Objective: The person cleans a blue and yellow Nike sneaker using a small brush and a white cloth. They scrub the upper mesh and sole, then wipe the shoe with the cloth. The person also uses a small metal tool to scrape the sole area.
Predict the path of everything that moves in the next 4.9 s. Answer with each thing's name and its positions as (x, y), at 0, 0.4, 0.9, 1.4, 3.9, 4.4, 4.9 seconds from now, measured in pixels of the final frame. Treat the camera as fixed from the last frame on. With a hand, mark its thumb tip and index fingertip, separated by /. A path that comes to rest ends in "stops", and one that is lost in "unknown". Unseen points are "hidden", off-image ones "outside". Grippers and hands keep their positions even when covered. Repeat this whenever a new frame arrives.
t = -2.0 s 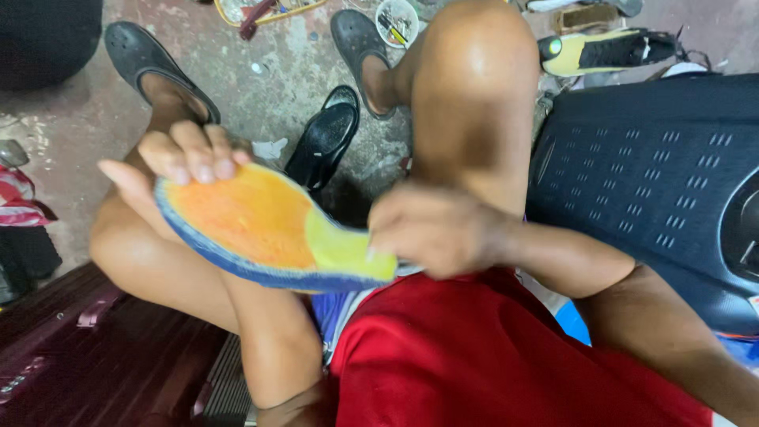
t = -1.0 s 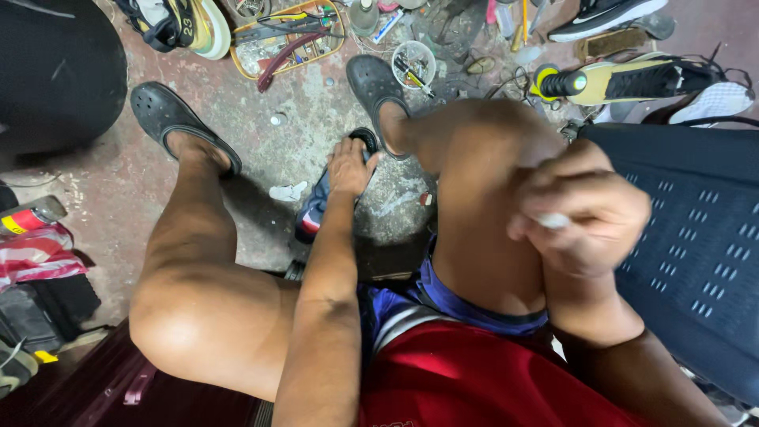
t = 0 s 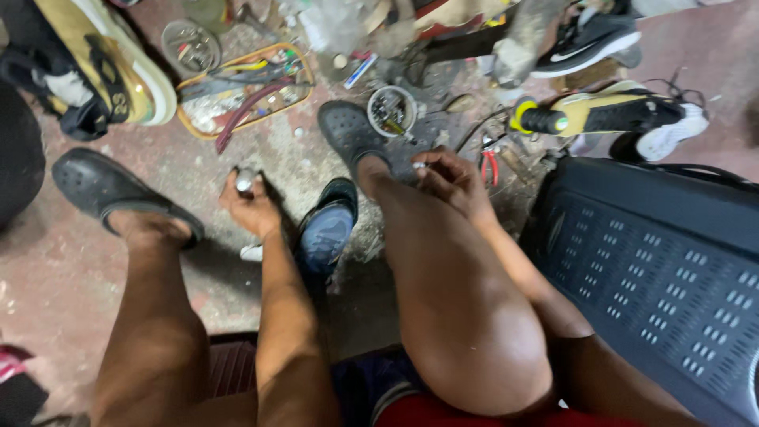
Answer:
small metal tool with white cloth wad: (419, 167) (370, 157) (328, 132) (331, 139) hidden outside outside
small bottle with white top: (244, 183) (277, 163) (325, 153) (323, 156) hidden hidden hidden
left hand: (258, 178)/(233, 169) (289, 159)/(276, 150) (343, 157)/(325, 135) (337, 155)/(325, 145) (186, 127)/(161, 109) outside outside
right hand: (421, 172)/(417, 163) (373, 159)/(371, 151) (335, 133)/(327, 127) (340, 138)/(331, 133) unknown

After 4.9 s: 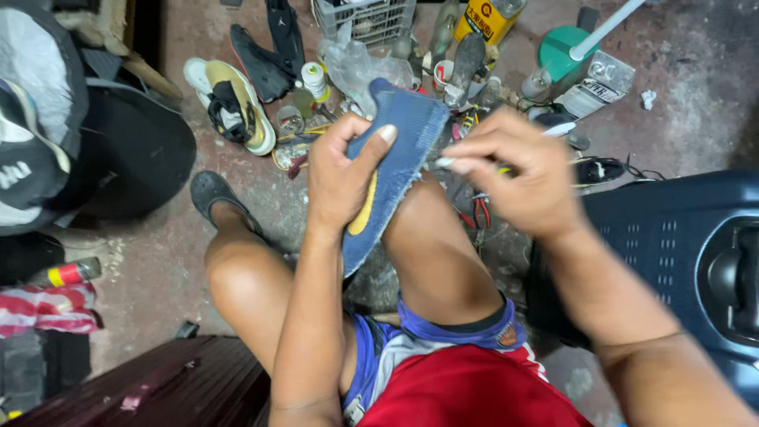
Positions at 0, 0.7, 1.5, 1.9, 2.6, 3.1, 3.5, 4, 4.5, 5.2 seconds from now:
blue and yellow Nike sneaker: (385, 166) (387, 172) (384, 178) (368, 179) (357, 185) (356, 191) (346, 195) (374, 198) (383, 188) (380, 189)
small metal tool with white cloth wad: (444, 163) (405, 148) (413, 133) (395, 204) (359, 245) (364, 277) (366, 297) (399, 161) (430, 158) (412, 207)
left hand: (389, 129)/(377, 145) (382, 131)/(383, 142) (372, 136)/(376, 144) (321, 125)/(342, 136) (297, 116)/(321, 131) (302, 123)/(308, 135) (294, 127)/(308, 141) (375, 156)/(368, 166) (385, 165)/(382, 167) (377, 158)/(370, 171)
right hand: (456, 148)/(453, 139) (407, 167)/(409, 161) (422, 147)/(422, 141) (408, 209)/(406, 206) (378, 253)/(369, 254) (387, 281)/(374, 273) (393, 287)/(380, 284) (410, 165)/(412, 165) (440, 168)/(443, 166) (426, 204)/(429, 201)

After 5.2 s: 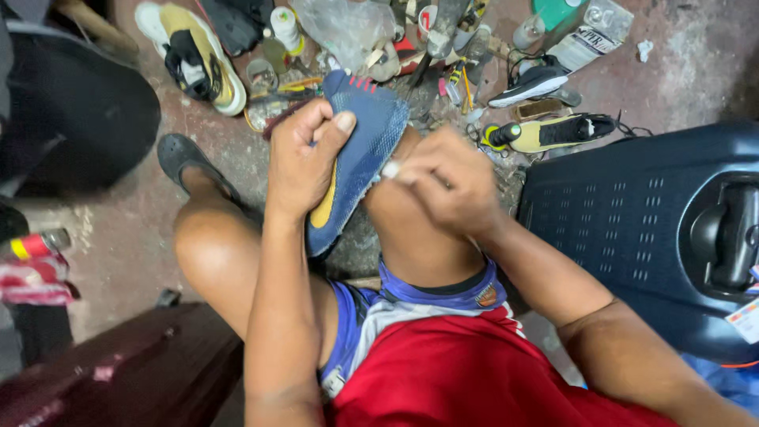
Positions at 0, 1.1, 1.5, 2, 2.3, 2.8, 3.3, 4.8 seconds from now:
blue and yellow Nike sneaker: (358, 152) (353, 153) (354, 160) (334, 129) (334, 128) (332, 123) (329, 102) (340, 115)
small metal tool with white cloth wad: (390, 170) (358, 183) (364, 211) (392, 141) (355, 162) (353, 148) (404, 115) (369, 90)
left hand: (355, 117)/(348, 133) (361, 114)/(359, 125) (348, 104)/(348, 139) (328, 122)/(324, 126) (330, 110)/(322, 122) (322, 97)/(320, 114) (283, 157)/(288, 142) (313, 172)/(327, 163)
right hand: (405, 168)/(407, 164) (380, 188)/(377, 180) (382, 205)/(382, 198) (404, 147)/(401, 142) (367, 162)/(369, 156) (366, 167)/(356, 160) (418, 118)/(415, 117) (380, 96)/(381, 89)

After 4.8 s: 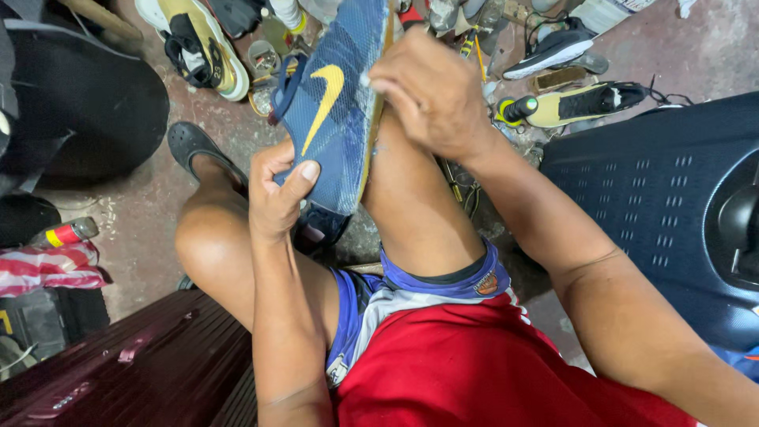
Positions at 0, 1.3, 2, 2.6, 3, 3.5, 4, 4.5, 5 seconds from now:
blue and yellow Nike sneaker: (338, 107) (336, 110) (345, 108) (348, 129) (350, 128) (350, 128) (356, 121) (362, 155) (354, 165)
small metal tool with white cloth wad: (365, 79) (356, 114) (354, 181) (366, 185) (360, 209) (377, 170) (375, 194) (388, 133) (389, 119)
left hand: (313, 169)/(329, 157) (305, 174)/(323, 161) (328, 143)/(348, 143) (327, 104)/(351, 127) (330, 108)/(352, 130) (343, 128)/(327, 166) (349, 143)/(352, 158) (329, 222)/(339, 204) (322, 242)/(321, 235)
right hand: (378, 85)/(377, 77) (369, 116)/(364, 112) (380, 183)/(369, 179) (390, 191)/(379, 189) (388, 206)/(380, 204) (393, 169)/(394, 166) (396, 183)/(396, 180) (402, 126)/(406, 121) (398, 133)/(399, 127)

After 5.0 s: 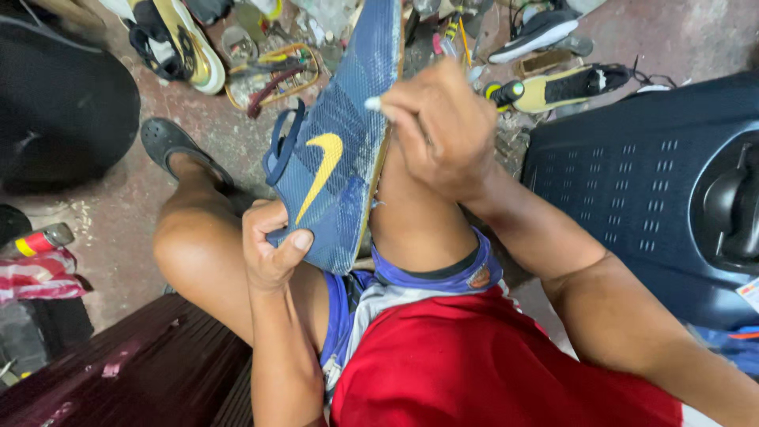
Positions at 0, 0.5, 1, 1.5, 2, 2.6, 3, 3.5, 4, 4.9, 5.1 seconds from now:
blue and yellow Nike sneaker: (338, 154) (334, 150) (336, 154) (339, 150) (338, 154) (345, 153) (345, 156) (368, 150) (379, 134) (363, 202) (357, 205)
small metal tool with white cloth wad: (372, 103) (353, 168) (362, 153) (410, 111) (367, 161) (391, 53) (391, 60) (396, 85) (392, 89) (385, 187) (412, 217)
left hand: (306, 236)/(306, 228) (301, 234)/(306, 221) (300, 236)/(303, 223) (309, 219)/(314, 197) (327, 220)/(322, 202) (333, 230)/(322, 204) (336, 239)/(322, 211) (376, 202)/(271, 110) (408, 186)/(364, 64) (417, 211)/(353, 154) (422, 213)/(350, 163)
right hand: (382, 119)/(383, 112) (376, 165)/(366, 155) (372, 152)/(369, 143) (417, 118)/(424, 112) (387, 159)/(383, 158) (410, 62)/(414, 56) (411, 70)/(410, 68) (410, 87)/(421, 76) (401, 106)/(414, 92) (405, 187)/(407, 181) (423, 210)/(424, 204)

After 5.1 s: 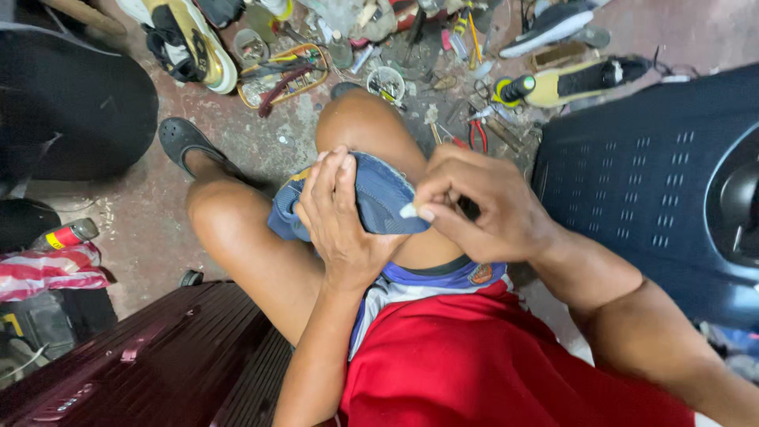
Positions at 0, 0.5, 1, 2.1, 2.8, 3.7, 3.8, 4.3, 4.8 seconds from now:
blue and yellow Nike sneaker: (356, 199) (348, 215) (361, 216) (368, 245) (343, 239) (320, 245) (317, 245) (315, 253) (315, 255)
small metal tool with white cloth wad: (408, 211) (417, 235) (431, 238) (367, 235) (435, 274) (305, 245) (340, 266) (241, 154) (352, 285)
left hand: (423, 206)/(347, 158) (443, 256)/(353, 204) (439, 256)/(348, 200) (310, 240)/(255, 224) (310, 243)/(273, 225) (305, 249)/(276, 229) (297, 250)/(275, 230) (297, 259)/(270, 228) (257, 249)/(239, 213)
right hand: (420, 204)/(420, 198) (429, 224)/(423, 218) (448, 237)/(445, 230) (377, 228)/(372, 222) (451, 277)/(446, 272) (315, 244)/(317, 234) (350, 267)/(350, 258) (260, 153)/(264, 150) (370, 278)/(364, 272)

